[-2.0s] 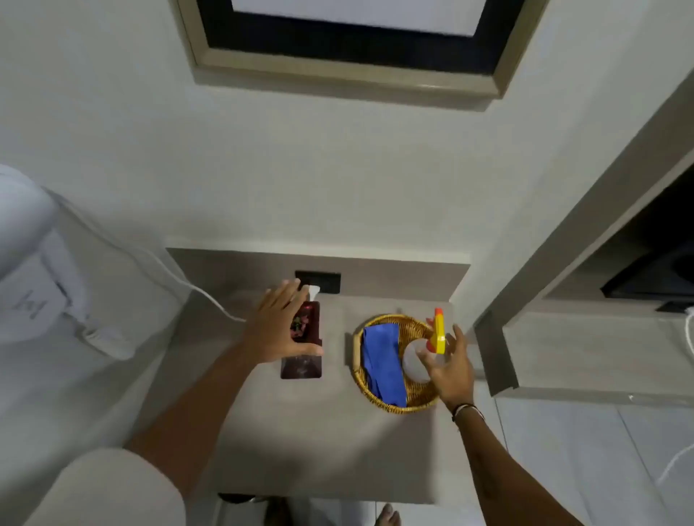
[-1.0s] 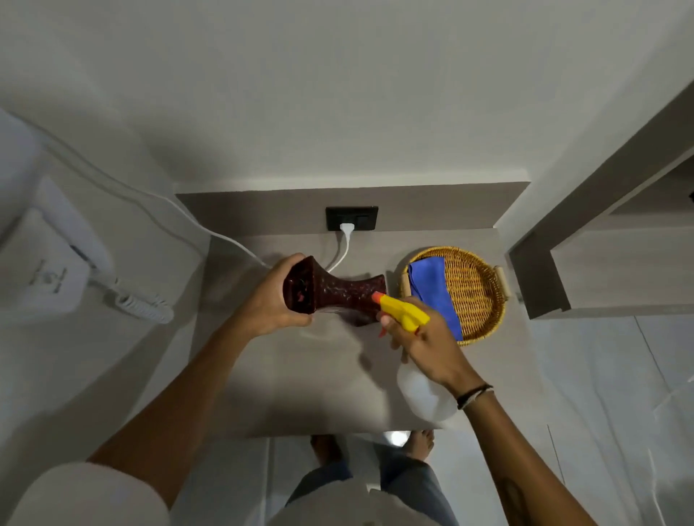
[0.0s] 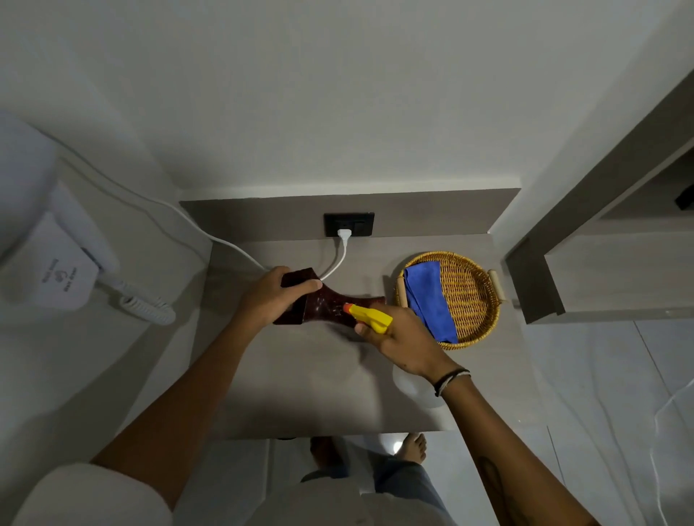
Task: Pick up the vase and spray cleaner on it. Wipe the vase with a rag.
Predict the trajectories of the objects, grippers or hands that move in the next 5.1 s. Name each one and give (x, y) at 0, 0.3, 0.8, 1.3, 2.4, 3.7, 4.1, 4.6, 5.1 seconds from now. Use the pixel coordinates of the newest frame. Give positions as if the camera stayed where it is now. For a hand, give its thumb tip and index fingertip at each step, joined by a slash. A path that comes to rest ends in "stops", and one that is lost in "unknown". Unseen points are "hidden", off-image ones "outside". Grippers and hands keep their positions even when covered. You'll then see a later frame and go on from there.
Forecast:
spray bottle with yellow trigger head: (401, 358) (395, 357) (405, 358) (398, 356) (397, 361) (472, 279) stops
blue rag: (428, 299) (428, 299) (428, 299) (428, 299) (428, 299) (428, 299) (428, 299) (422, 275) (421, 279)
left hand: (320, 282)/(303, 281) (321, 287)/(306, 283) (320, 321)/(313, 279) (322, 287)/(308, 285) (324, 291)/(309, 292) (347, 321)/(327, 273) (347, 328)/(337, 270) (351, 330)/(327, 257) (340, 325)/(325, 261)
right hand: (357, 321)/(353, 309) (352, 317)/(350, 308) (363, 319)/(356, 302) (355, 320)/(351, 308) (353, 328)/(351, 318) (473, 255)/(482, 239) (478, 264)/(504, 241) (407, 301)/(413, 269) (421, 304)/(422, 269)

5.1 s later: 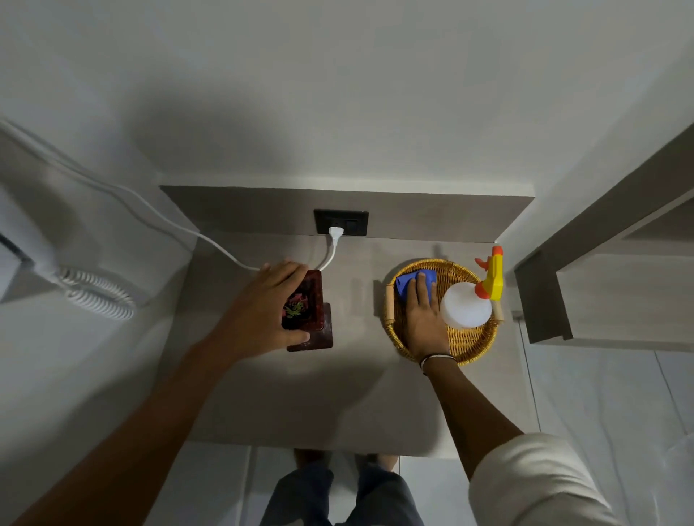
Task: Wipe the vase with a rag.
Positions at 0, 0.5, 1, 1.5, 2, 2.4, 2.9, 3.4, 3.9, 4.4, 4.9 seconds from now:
dark red vase: (310, 312) (294, 318) (281, 332) (276, 335) (267, 337) (285, 332) (291, 323) (284, 326) (280, 327) (276, 325) (283, 335)
blue rag: (414, 289) (406, 322) (281, 323) (291, 324) (321, 317) (347, 366) (351, 345) (320, 329) (293, 329) (282, 323) (349, 364)
left hand: (311, 336)/(303, 263) (271, 350)/(270, 284) (254, 368)/(255, 305) (256, 369)/(252, 305) (256, 372)/(249, 304) (258, 331)/(249, 301) (276, 358)/(267, 279) (267, 351)/(265, 288) (273, 343)/(260, 287) (275, 340)/(258, 281) (262, 319)/(245, 274)
right hand: (411, 315)/(416, 278) (413, 341)/(428, 303) (297, 374)/(287, 325) (303, 366)/(293, 322) (332, 356)/(322, 313) (358, 353)/(355, 318) (355, 326)/(340, 311) (329, 342)/(335, 303) (299, 356)/(294, 315) (284, 348)/(283, 309) (359, 346)/(348, 316)

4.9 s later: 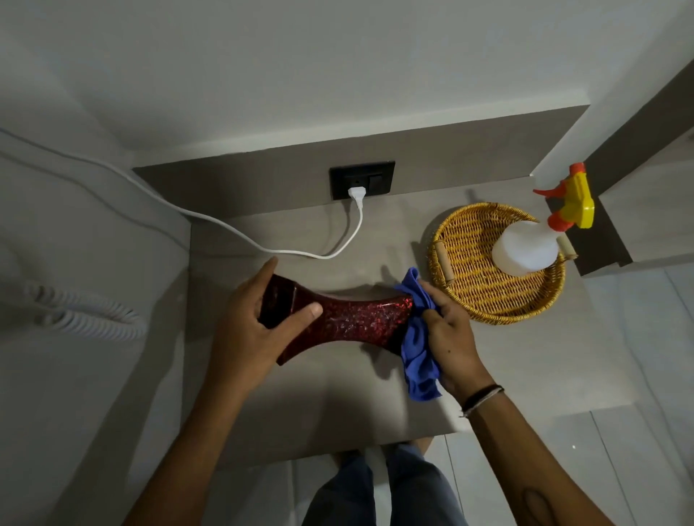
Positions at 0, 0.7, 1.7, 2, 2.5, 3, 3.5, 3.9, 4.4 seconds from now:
dark red vase: (338, 320) (339, 319) (344, 311) (353, 311) (338, 305) (339, 312) (337, 311) (340, 315) (343, 315)
blue rag: (416, 338) (399, 307) (353, 293) (394, 291) (408, 342) (409, 329) (336, 329) (321, 329) (324, 332)
left hand: (319, 305)/(275, 256) (320, 350)/(293, 261) (335, 349)/(306, 270) (336, 348)/(311, 265) (335, 328)/(272, 238) (322, 348)/(300, 263) (325, 343)/(292, 276) (326, 353)/(292, 295) (328, 353)/(299, 296)
right hand: (424, 315)/(406, 283) (414, 306)/(409, 264) (370, 331)/(359, 287) (402, 328)/(395, 279) (409, 301)/(398, 285) (408, 292)/(397, 284) (354, 355)/(336, 303) (335, 348)/(323, 301) (339, 339)/(325, 292)

